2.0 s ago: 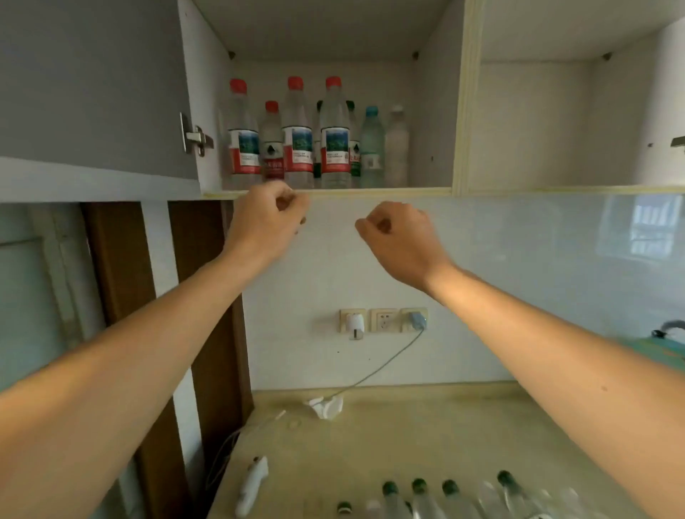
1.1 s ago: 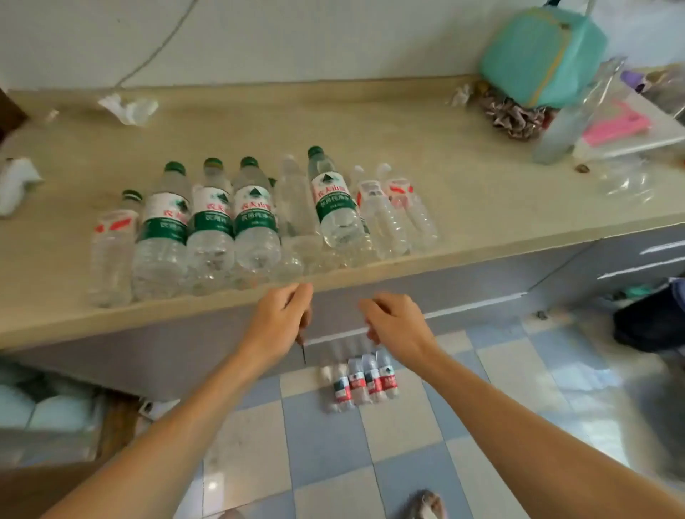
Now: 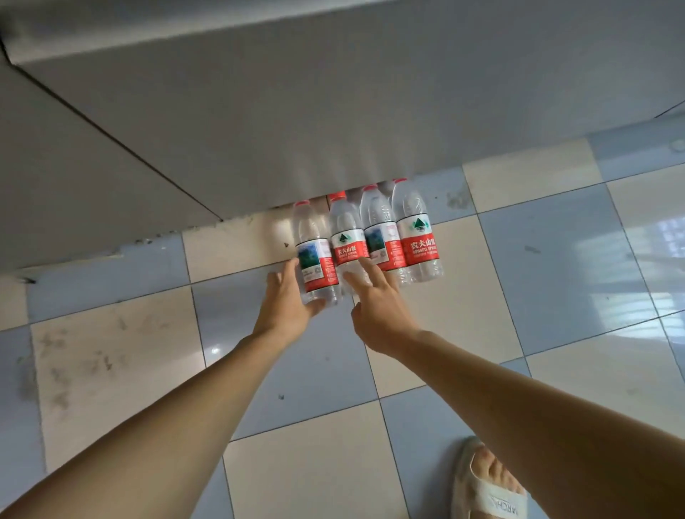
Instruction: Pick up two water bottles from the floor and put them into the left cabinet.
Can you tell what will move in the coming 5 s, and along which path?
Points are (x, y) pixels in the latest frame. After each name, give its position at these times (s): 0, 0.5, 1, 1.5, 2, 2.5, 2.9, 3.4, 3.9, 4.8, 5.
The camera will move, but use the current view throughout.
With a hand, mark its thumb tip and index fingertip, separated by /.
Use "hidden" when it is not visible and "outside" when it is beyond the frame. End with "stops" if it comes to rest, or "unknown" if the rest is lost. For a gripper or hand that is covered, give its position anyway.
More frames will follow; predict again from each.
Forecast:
red-capped water bottle with landscape label: (315, 255) (305, 264) (294, 306) (294, 309) (280, 292) (280, 343) (284, 339) (275, 317) (43, 224) hidden hidden
red-capped water bottle with red and white label: (348, 242) (337, 254) (324, 277) (329, 283) (328, 287) (323, 318) (327, 316) (335, 306) (374, 219) hidden hidden
left hand: (332, 298)/(301, 258) (326, 306)/(299, 260) (306, 302)/(279, 276) (303, 271)/(276, 253) (302, 293)/(275, 255) (301, 362)/(277, 321) (308, 361)/(281, 310) (305, 335)/(280, 305) (228, 328)/(146, 222) unknown
right hand: (360, 306)/(343, 267) (351, 325)/(332, 286) (317, 290)/(329, 256) (309, 266)/(332, 246) (316, 297)/(336, 258) (310, 342)/(328, 295) (318, 341)/(333, 289) (320, 337)/(334, 290) (294, 359)/(347, 182) unknown

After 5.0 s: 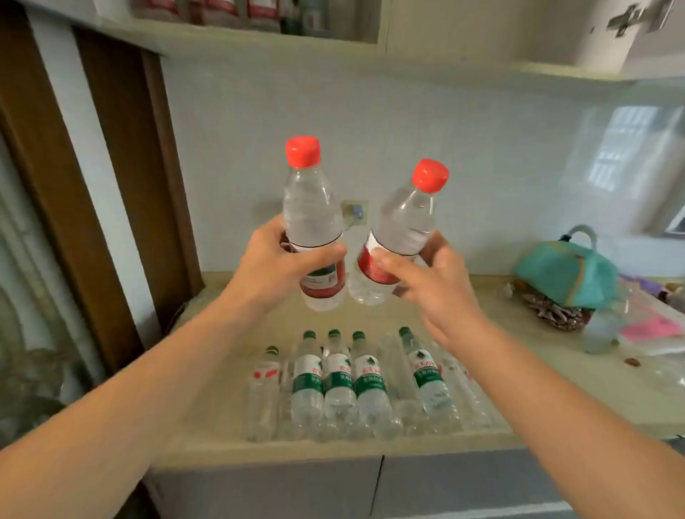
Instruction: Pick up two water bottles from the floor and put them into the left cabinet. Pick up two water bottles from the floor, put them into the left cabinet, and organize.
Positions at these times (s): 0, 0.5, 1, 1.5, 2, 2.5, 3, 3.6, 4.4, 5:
red-capped water bottle with landscape label: (315, 227) outside outside outside outside outside outside outside hidden hidden
red-capped water bottle with red and white label: (395, 235) outside outside outside outside outside outside outside hidden hidden
left hand: (342, 250)/(330, 228) outside outside outside outside outside outside (241, 65)/(219, 99) (407, 405)/(410, 418) outside
right hand: (373, 254)/(391, 234) outside outside outside outside outside outside (302, 104)/(330, 120) (467, 436)/(459, 445) outside

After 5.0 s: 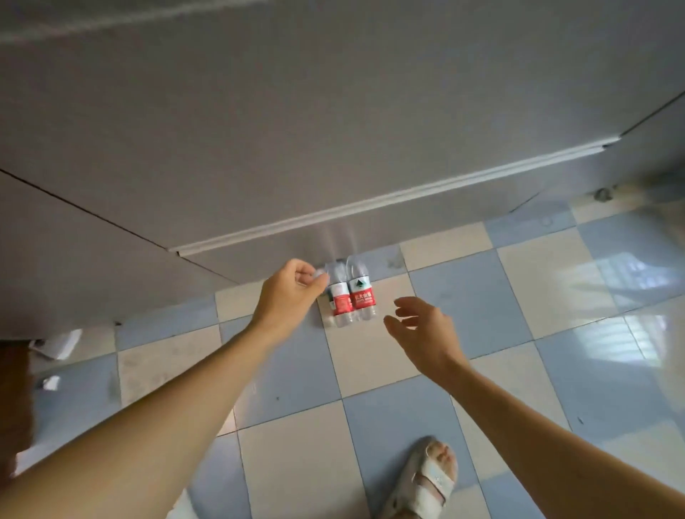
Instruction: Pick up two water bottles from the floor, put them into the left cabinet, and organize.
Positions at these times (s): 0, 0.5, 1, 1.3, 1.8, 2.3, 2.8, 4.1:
red-capped water bottle with square-stamp label: (339, 293) (339, 293) (339, 295) (339, 329) (340, 332) (338, 317) (332, 333) (274, 319)
red-capped water bottle with green mountain logo: (361, 288) (361, 288) (359, 295) (360, 328) (361, 331) (366, 318) (365, 339) (331, 321)
left hand: (326, 275)/(315, 275) (346, 322)/(328, 299) (348, 312)/(330, 292) (351, 347)/(339, 326) (351, 314)/(338, 297) (348, 320)/(336, 300) (339, 347)/(330, 323) (295, 333)/(276, 309)
right hand: (386, 315)/(393, 299) (359, 323)/(368, 302) (358, 318)/(368, 300) (355, 348)/(369, 328) (352, 308)/(365, 296) (362, 313)/(373, 299) (358, 347)/(371, 327) (315, 340)/(327, 310)

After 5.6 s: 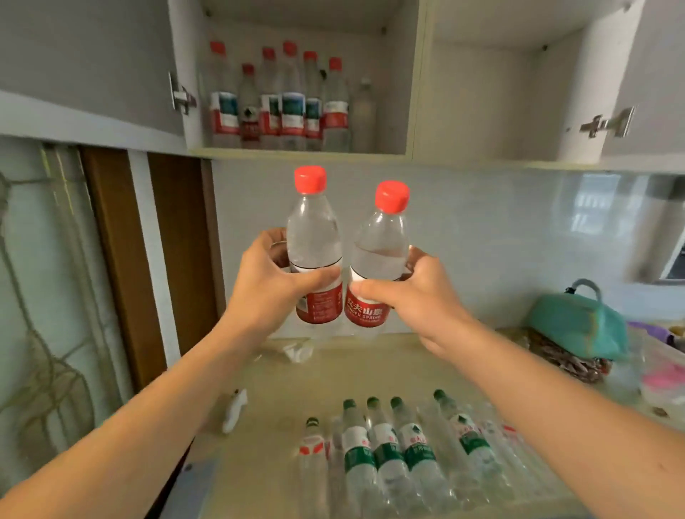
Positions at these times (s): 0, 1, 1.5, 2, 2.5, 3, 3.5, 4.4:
red-capped water bottle with square-stamp label: (315, 251) (322, 82) (319, 97) (327, 103) (343, 105) (350, 104) stops
red-capped water bottle with green mountain logo: (378, 260) (388, 88) (373, 106) (374, 104) (382, 106) stops
left hand: (334, 276)/(302, 240) (341, 72)/(311, 56) (335, 90)/(315, 76) (342, 106)/(321, 87) (360, 107)/(349, 103) (344, 93)/(338, 88) (287, 113)/(272, 116) (275, 107)/(251, 65)
right hand: (352, 288)/(368, 259) (370, 95)/(385, 82) (360, 93)/(386, 80) (356, 125)/(384, 91) (368, 137)/(395, 101) (364, 131)/(386, 101) (305, 106)/(309, 87) (285, 127)/(304, 93)

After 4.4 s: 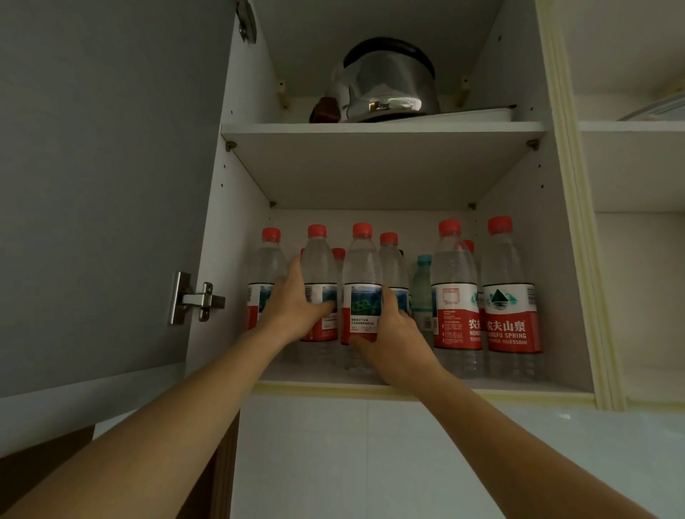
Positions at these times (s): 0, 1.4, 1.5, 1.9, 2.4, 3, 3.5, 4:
red-capped water bottle with landscape label: (363, 297) (339, 297) (335, 298) (331, 298) (332, 298) (329, 300) (334, 296) (334, 296)
red-capped water bottle with landscape label: (318, 293) (298, 296) stops
left hand: (337, 304)/(308, 254) (304, 335)/(280, 286) (302, 335)/(279, 287) (282, 345)/(273, 296) (274, 342)/(270, 309) (293, 331)/(278, 287) (365, 294)/(338, 248) (417, 292)/(389, 224)
right hand: (349, 336)/(379, 284) (324, 340)/(351, 291) (319, 340)/(345, 294) (318, 341)/(339, 299) (321, 341)/(340, 301) (329, 328)/(340, 301) (436, 328)/(467, 277) (433, 334)/(473, 278)

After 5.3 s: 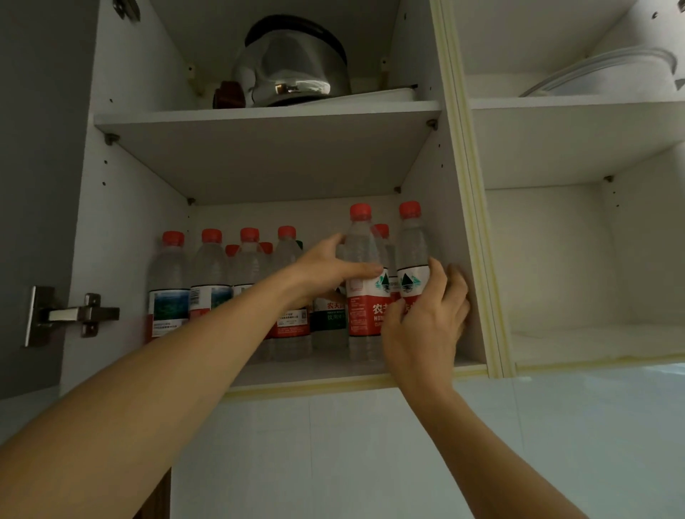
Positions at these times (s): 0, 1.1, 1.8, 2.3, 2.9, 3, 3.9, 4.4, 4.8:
red-capped water bottle with red and white label: (385, 284) (385, 284) (381, 288) (364, 292) stops
red-capped water bottle with square-stamp label: (365, 285) (328, 294) stops
red-capped water bottle with green mountain logo: (418, 281) (418, 281) (419, 280) (419, 280) (398, 285) stops
left hand: (381, 272)/(361, 244) (350, 277)/(329, 222) (389, 257)/(372, 222) (382, 259)/(365, 225) (372, 302)/(347, 238) (373, 305)/(349, 241) (374, 318)/(357, 246) (374, 318)/(358, 251) (348, 260)/(340, 243)
right hand: (404, 298)/(435, 262) (397, 305)/(427, 273) (401, 306)/(431, 271) (403, 306)/(428, 272) (388, 326)/(420, 270) (385, 328)/(416, 275) (411, 331)/(380, 262) (407, 330)/(387, 273) (397, 294)/(397, 292)

